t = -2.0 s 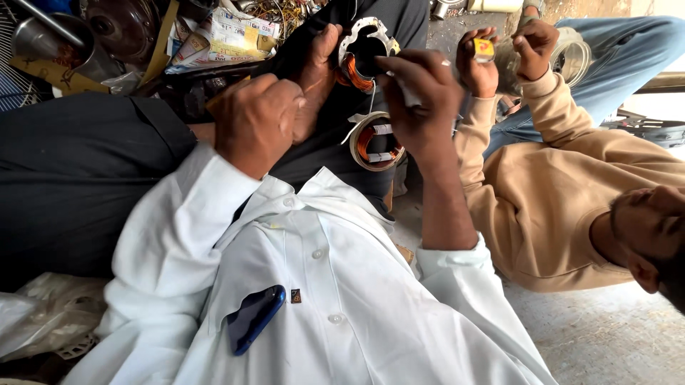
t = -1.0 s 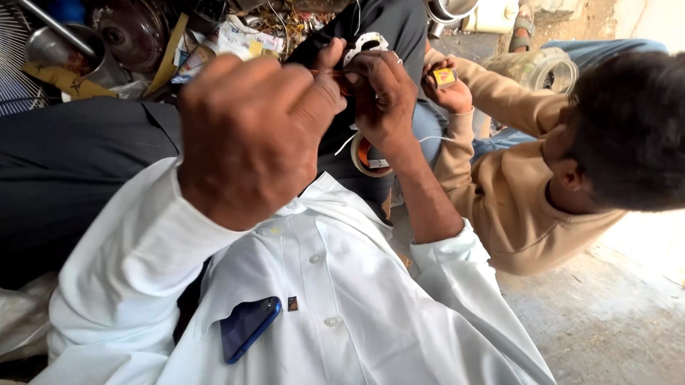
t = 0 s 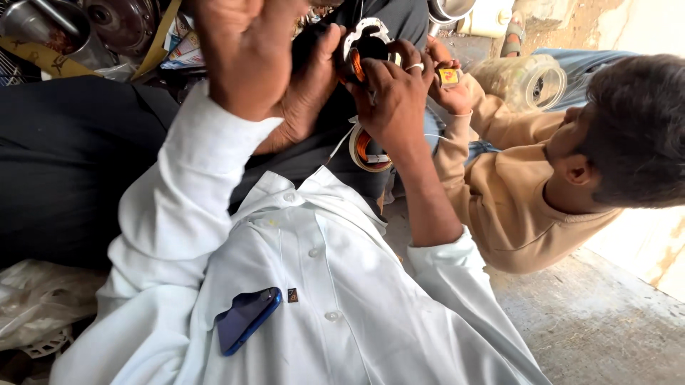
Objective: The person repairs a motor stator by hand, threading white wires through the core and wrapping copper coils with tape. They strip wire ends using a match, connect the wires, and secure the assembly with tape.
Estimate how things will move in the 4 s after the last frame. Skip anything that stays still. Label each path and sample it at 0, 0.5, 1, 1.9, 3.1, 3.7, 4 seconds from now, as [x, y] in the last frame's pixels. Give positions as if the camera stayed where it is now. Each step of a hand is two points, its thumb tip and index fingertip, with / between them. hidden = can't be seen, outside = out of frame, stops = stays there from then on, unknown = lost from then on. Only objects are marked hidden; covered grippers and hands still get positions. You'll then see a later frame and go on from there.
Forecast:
metal stator core with copper winding: [367, 49] [401, 59] [398, 59] [383, 72] [368, 56] [380, 58] [377, 58]
left hand: outside/[310, 3] [376, 98]/[374, 75] [369, 76]/[357, 78] [363, 50]/[341, 67] [325, 73]/[332, 74] [334, 81]/[333, 77] [328, 75]/[324, 73]
right hand: [351, 88]/[365, 56] [421, 80]/[408, 57] [391, 91]/[393, 75] [422, 60]/[411, 64] [371, 98]/[376, 63] [364, 100]/[374, 80] [363, 96]/[370, 86]

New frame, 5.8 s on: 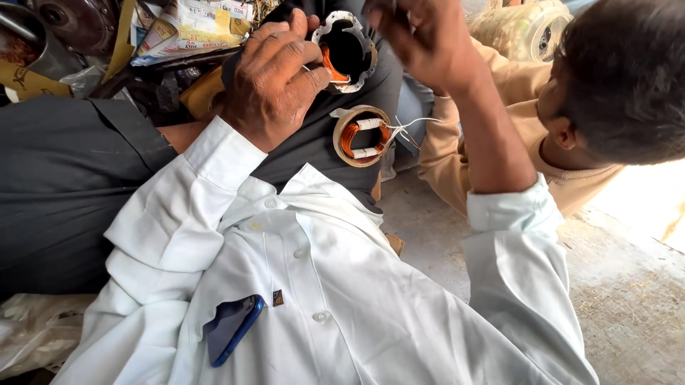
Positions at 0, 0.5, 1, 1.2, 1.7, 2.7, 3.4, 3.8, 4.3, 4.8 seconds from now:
metal stator core with copper winding: [345, 51] [324, 67] [324, 67] [324, 67] [324, 67] [324, 67] [325, 55] [325, 55] [335, 55] [365, 48]
white tying thread: hidden hidden hidden hidden [367, 37] [383, 70] [336, 61] [334, 77] [331, 98] [386, 38]

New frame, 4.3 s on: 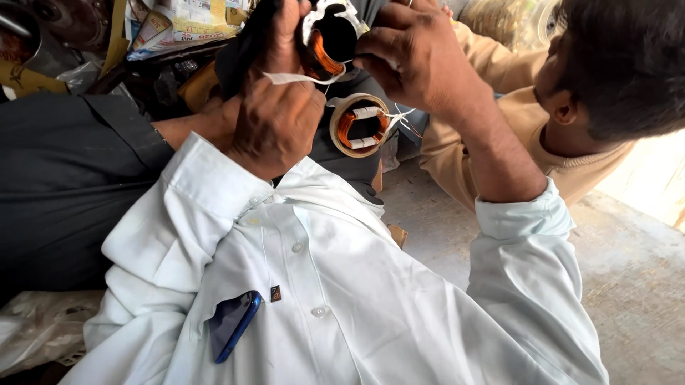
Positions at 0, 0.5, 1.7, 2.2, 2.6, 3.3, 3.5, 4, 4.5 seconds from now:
metal stator core with copper winding: [333, 41] [363, 33] hidden hidden [343, 37] [337, 46] [341, 48] [350, 53] [351, 38]
white tying thread: [330, 88] [386, 24] hidden hidden [356, 13] [350, 15] [353, 16] [360, 18] [366, 24]
left hand: [314, 90]/[312, 92] [339, 70]/[340, 73] [398, 15]/outside outside [287, 11]/[323, 12] [295, 23]/[340, 28] [293, 20]/[338, 27] [300, 42]/[310, 12] [318, 50]/[327, 24]
right hand: [359, 65]/[365, 55] [357, 83]/[363, 76] [349, 84]/[345, 79] [343, 89]/[342, 90] [335, 87]/[338, 87] [336, 92]/[334, 92] [350, 90]/[347, 92] [348, 85]/[346, 84] [353, 81]/[352, 79]

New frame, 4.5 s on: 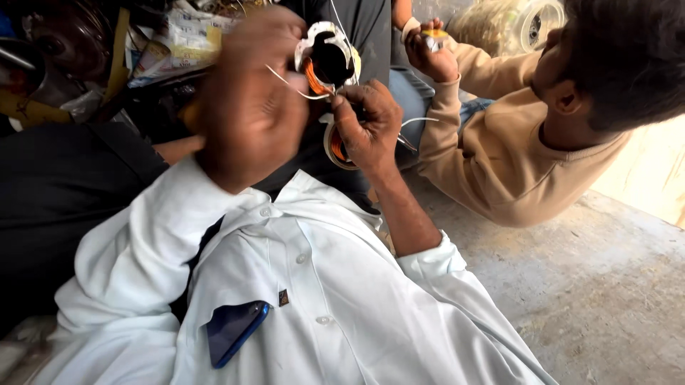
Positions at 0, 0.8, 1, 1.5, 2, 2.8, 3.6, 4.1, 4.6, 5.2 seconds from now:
metal stator core with copper winding: [327, 60] [334, 52] [334, 52] [336, 49] [335, 49] [340, 46] [345, 52] stops
white tying thread: [346, 45] [351, 60] [350, 54] [354, 53] [354, 54] [353, 56] [356, 62] [352, 61] [349, 60] [356, 70]
left hand: [293, 73]/[298, 50] [331, 82]/[338, 64] [332, 82]/[337, 62] [337, 91]/[332, 88] [334, 96]/[334, 75] [325, 70]/[332, 72] [336, 88]/[329, 93] [333, 79]/[335, 58] [326, 72]/[328, 48] [341, 88]/[327, 82]

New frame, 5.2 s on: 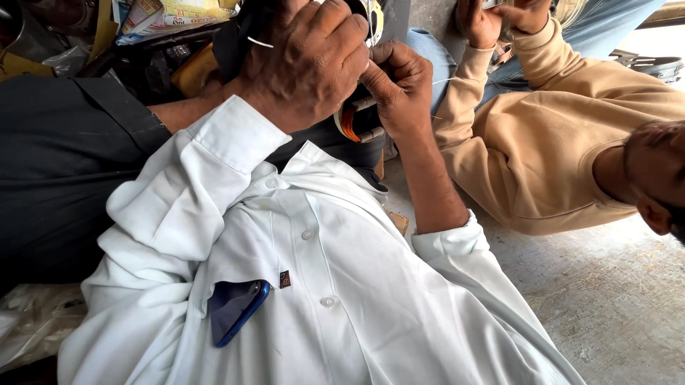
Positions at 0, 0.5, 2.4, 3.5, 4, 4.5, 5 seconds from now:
metal stator core with copper winding: [361, 19] [358, 26] [368, 26] [398, 42] [397, 32] [379, 39] [379, 39]
orange-handled scissors: hidden hidden hidden [411, 114] [415, 107] [425, 29] outside
white tying thread: [378, 39] [384, 48] [397, 19] [441, 26] [446, 10] outside outside
left hand: [358, 59]/[343, 52] [338, 32]/[334, 25] [350, 53]/[347, 52] [368, 63]/[357, 76] [373, 67]/[367, 75] outside [281, 76]/[285, 64]
right hand: [358, 66]/[359, 68] [353, 80]/[355, 76] [452, 49]/[455, 9] [378, 120]/[381, 70] [379, 116]/[379, 72] outside unknown

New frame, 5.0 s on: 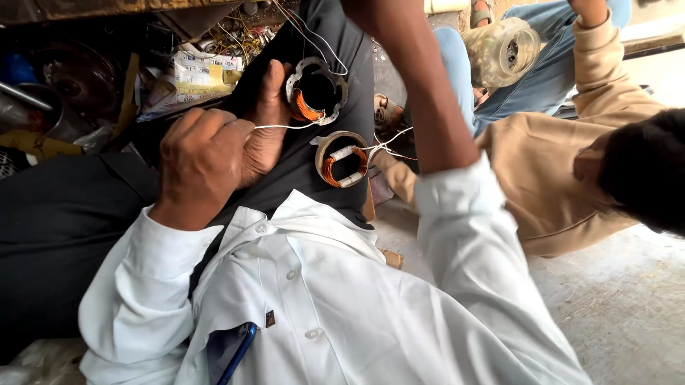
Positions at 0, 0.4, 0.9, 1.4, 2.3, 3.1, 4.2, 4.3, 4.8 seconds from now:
metal stator core with copper winding: [317, 92] [317, 92] [317, 92] [317, 92] [317, 92] [306, 88] [304, 87] [306, 85] [295, 103]
copper coil with white leads: [345, 166] hidden hidden hidden [337, 149] [336, 162] [336, 163] [338, 163] [338, 177]
orange-handled scissors: [338, 10] outside outside hidden hidden hidden hidden hidden hidden
left hand: [244, 131]/[246, 122] [297, 163]/[313, 154] [298, 168]/[294, 149] [310, 163]/[307, 161] [226, 83]/[225, 93] [322, 125]/[271, 56] [298, 129]/[279, 44] [290, 135]/[258, 47] [329, 185]/[330, 150]

